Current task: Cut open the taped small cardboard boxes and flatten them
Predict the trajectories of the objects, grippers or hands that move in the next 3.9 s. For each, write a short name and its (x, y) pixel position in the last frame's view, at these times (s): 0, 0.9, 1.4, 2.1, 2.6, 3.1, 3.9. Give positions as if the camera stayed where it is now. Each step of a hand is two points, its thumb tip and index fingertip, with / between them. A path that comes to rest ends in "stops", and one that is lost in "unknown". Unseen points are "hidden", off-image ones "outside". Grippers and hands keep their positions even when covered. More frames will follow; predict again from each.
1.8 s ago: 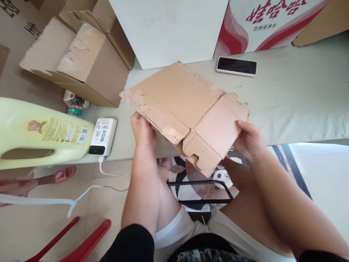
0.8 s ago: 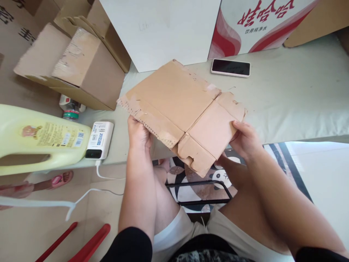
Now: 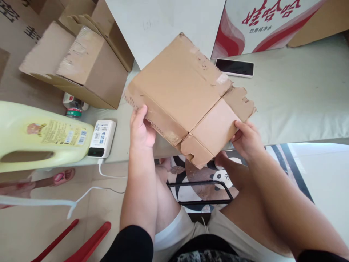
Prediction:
small brown cardboard box: (185, 100) (179, 106) (184, 103) (184, 108) (341, 73) outside hidden
left hand: (143, 102)/(144, 101) (121, 96)/(142, 95) (148, 106)/(148, 105) (141, 100)/(145, 103) (140, 99)/(150, 102) (142, 93)/(153, 96) (110, 102)/(123, 103)
right hand: (233, 120)/(234, 123) (227, 125)/(223, 121) (231, 121)/(230, 118) (226, 126)/(228, 129) (328, 121)/outside (330, 54)/(334, 47) (141, 81)/(135, 75)

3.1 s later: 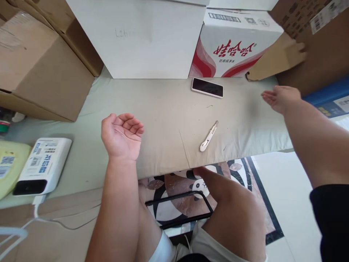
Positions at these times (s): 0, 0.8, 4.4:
small brown cardboard box: (41, 73) (41, 73) (162, 136)
left hand: (114, 111)/(128, 116) (64, 123)/(84, 123) (147, 121)/(142, 110)
right hand: (272, 92)/(274, 88) (113, 94)/(106, 86) (202, 176)/(191, 156)

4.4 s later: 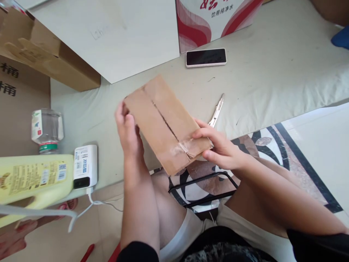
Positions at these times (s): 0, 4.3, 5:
small brown cardboard box: (166, 125) (166, 107) (178, 102)
left hand: (138, 114)/(134, 105) (127, 118)/(144, 120) (123, 118)/(147, 119)
right hand: (201, 156)/(189, 138) (202, 131)/(200, 131) unknown

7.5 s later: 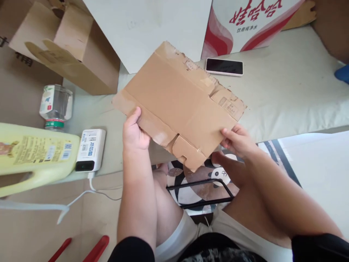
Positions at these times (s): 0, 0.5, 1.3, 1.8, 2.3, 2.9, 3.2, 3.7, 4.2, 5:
small brown cardboard box: (177, 106) (274, 69) outside hidden hidden hidden hidden hidden hidden hidden
small brown cardboard box: (76, 52) (76, 52) (76, 52) (76, 52) (76, 52) (166, 130) (184, 130) (188, 118) (185, 128) (160, 72)
left hand: (138, 105)/(140, 101) (121, 104)/(137, 104) (125, 96)/(138, 100) (104, 106)/(117, 119) (88, 118)/(97, 123) (66, 116)/(97, 101) (89, 106)/(127, 94) (118, 106)/(137, 102) unknown
right hand: (222, 128)/(223, 132) (281, 116)/(288, 120) (296, 59)/(299, 55) (174, 83)/(175, 83) (81, 77)/(66, 77) (217, 171)/(196, 172) (223, 155)/(214, 140) (208, 142)/(211, 125) (219, 140)/(209, 130) (224, 134)/(204, 113)

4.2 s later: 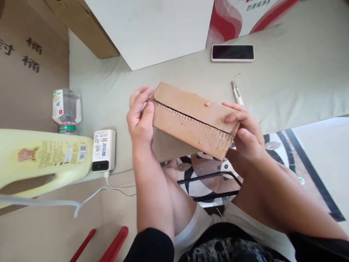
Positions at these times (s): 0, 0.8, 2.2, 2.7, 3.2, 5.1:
small brown cardboard box: (194, 122) (163, 64) (190, 101) stops
white utility knife: (238, 95) (238, 95) (238, 95) (232, 108) (287, 129) (239, 103)
right hand: (235, 132)/(221, 123) (240, 126)/(214, 104) (232, 114)/(233, 106) (232, 122)/(231, 112) (271, 140)/(266, 139) (220, 126)/(221, 113)

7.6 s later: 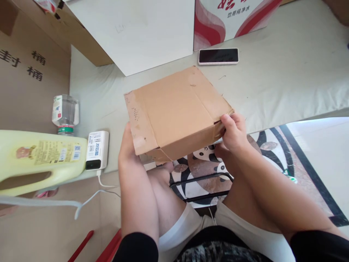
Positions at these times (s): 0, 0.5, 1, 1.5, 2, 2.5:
small brown cardboard box: (177, 113) (181, 123) (166, 108) (168, 95) (323, 34) outside
left hand: (147, 117)/(144, 121) (130, 116)/(148, 117) (118, 108)/(136, 107) (128, 106)/(130, 103) (119, 104)/(132, 104) (132, 97)/(145, 98)
right hand: (222, 114)/(212, 115) (233, 114)/(220, 117) (215, 112)/(219, 104) (205, 126)/(210, 127) (307, 87)/(323, 92) outside/(313, 9)

